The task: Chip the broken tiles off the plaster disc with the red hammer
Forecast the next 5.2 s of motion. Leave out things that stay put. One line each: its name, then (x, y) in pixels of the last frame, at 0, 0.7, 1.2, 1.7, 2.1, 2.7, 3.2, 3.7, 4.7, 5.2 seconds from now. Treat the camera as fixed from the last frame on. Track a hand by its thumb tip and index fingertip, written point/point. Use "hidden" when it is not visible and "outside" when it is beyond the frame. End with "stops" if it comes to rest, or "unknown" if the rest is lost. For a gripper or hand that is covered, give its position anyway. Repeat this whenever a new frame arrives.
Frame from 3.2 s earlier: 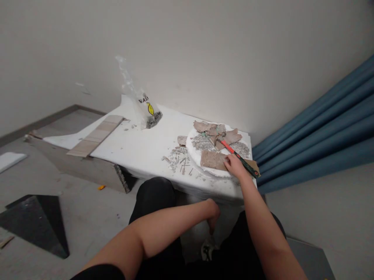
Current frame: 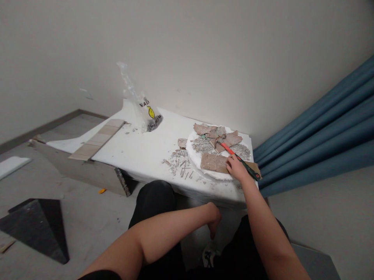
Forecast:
right hand: (226, 163)/(226, 164) (230, 159)/(228, 159) (202, 172)/(201, 168) (229, 165)/(228, 166) (228, 164)/(228, 163) (228, 163)/(229, 163) (227, 164)/(226, 163) (227, 163)/(228, 164) (229, 162)/(230, 164) (198, 187)/(198, 187)

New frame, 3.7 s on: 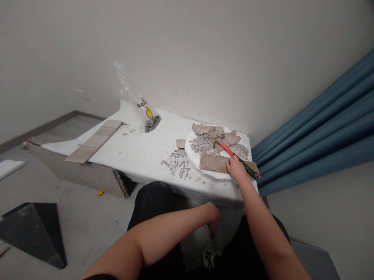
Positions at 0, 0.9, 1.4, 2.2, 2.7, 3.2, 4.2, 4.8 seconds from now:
left hand: (221, 235)/(217, 226) (211, 239)/(212, 229) (217, 238)/(215, 225) (185, 169)/(182, 167) (187, 168)/(183, 166) (179, 158)/(175, 159) (216, 160)/(215, 160) (217, 163)/(215, 164)
right hand: (227, 162)/(227, 163) (229, 162)/(229, 164) (198, 187)/(197, 187) (242, 167)/(242, 164) (250, 171)/(249, 169) (250, 172)/(249, 170) (241, 168)/(240, 165) (241, 169)/(241, 166)

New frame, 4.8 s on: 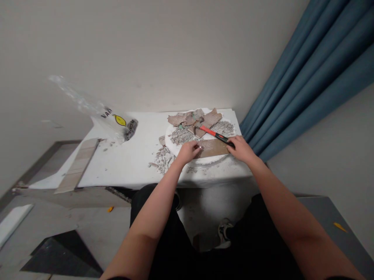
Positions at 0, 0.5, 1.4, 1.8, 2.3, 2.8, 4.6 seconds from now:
red and black claw hammer: (218, 136) (218, 136) (218, 136) (218, 136) (218, 136) (218, 136) (217, 161)
left hand: (200, 149)/(199, 150) (199, 147)/(198, 148) (199, 146)/(200, 147) (199, 147)/(199, 147) (199, 146)/(199, 147) (200, 147)/(200, 147) (200, 148)/(198, 142)
right hand: (227, 147)/(226, 144) (227, 146)/(226, 143) (227, 147)/(226, 144) (227, 147)/(226, 144) (227, 147)/(226, 144) (228, 146)/(227, 141) (216, 178)/(214, 160)

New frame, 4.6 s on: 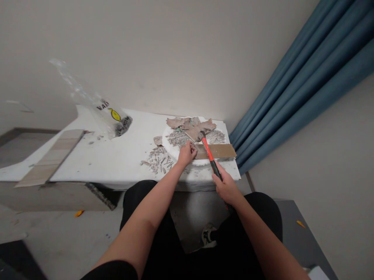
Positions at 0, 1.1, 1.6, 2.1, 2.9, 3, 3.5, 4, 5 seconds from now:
red and black claw hammer: (212, 162) (210, 168) (213, 168) (217, 169) (217, 168) (216, 168) (217, 168) (217, 168) (214, 163)
left hand: (195, 151)/(194, 146) (174, 142)/(174, 137) (167, 166)/(168, 165) (162, 155)/(160, 153) (197, 149)/(195, 151) (197, 149)/(195, 151) (198, 150)/(195, 152) (198, 150)/(195, 152) (197, 152)/(197, 142)

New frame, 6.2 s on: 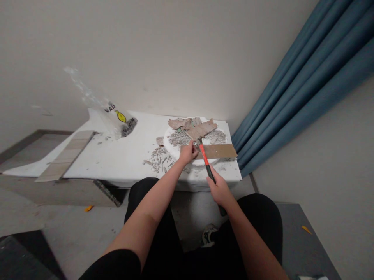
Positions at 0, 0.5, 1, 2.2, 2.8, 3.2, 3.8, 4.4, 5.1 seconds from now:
red and black claw hammer: (208, 167) (211, 164) (208, 167) (206, 170) (219, 168) (218, 168) (219, 168) (219, 168) (216, 166)
left hand: (197, 152)/(197, 144) (197, 152)/(197, 148) (198, 152)/(196, 153) (174, 145)/(175, 140) (172, 166)/(172, 166) unknown
right hand: (208, 176)/(209, 162) (210, 175)/(211, 160) (209, 176)/(208, 161) (206, 180)/(207, 166) (216, 177)/(219, 165) (216, 178)/(216, 165) (218, 178)/(218, 165) (218, 178)/(217, 165) (216, 176)/(216, 162)

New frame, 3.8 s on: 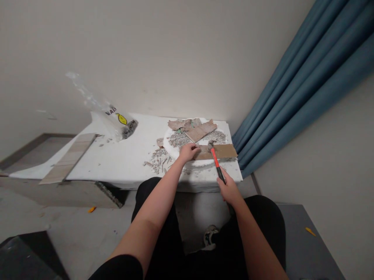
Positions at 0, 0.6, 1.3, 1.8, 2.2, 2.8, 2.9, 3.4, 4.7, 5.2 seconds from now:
red and black claw hammer: (219, 169) (218, 169) (216, 166) (211, 167) (212, 165) (212, 165) (210, 169) (210, 166) (214, 170) (209, 171)
left hand: (199, 149)/(198, 150) (197, 150)/(197, 150) (198, 151)/(198, 148) (198, 153)/(197, 146) (198, 152)/(197, 145) (198, 153)/(197, 146) (198, 153)/(197, 146) (198, 153)/(197, 146) (169, 148)/(169, 145) (170, 167)/(171, 166)
right hand: (218, 178)/(217, 166) (217, 178)/(217, 165) (215, 176)/(215, 162) (211, 176)/(211, 162) (211, 176)/(212, 161) (210, 177)/(211, 162) (210, 177)/(210, 162) (209, 178)/(211, 163) (213, 180)/(214, 166) (209, 181)/(209, 167)

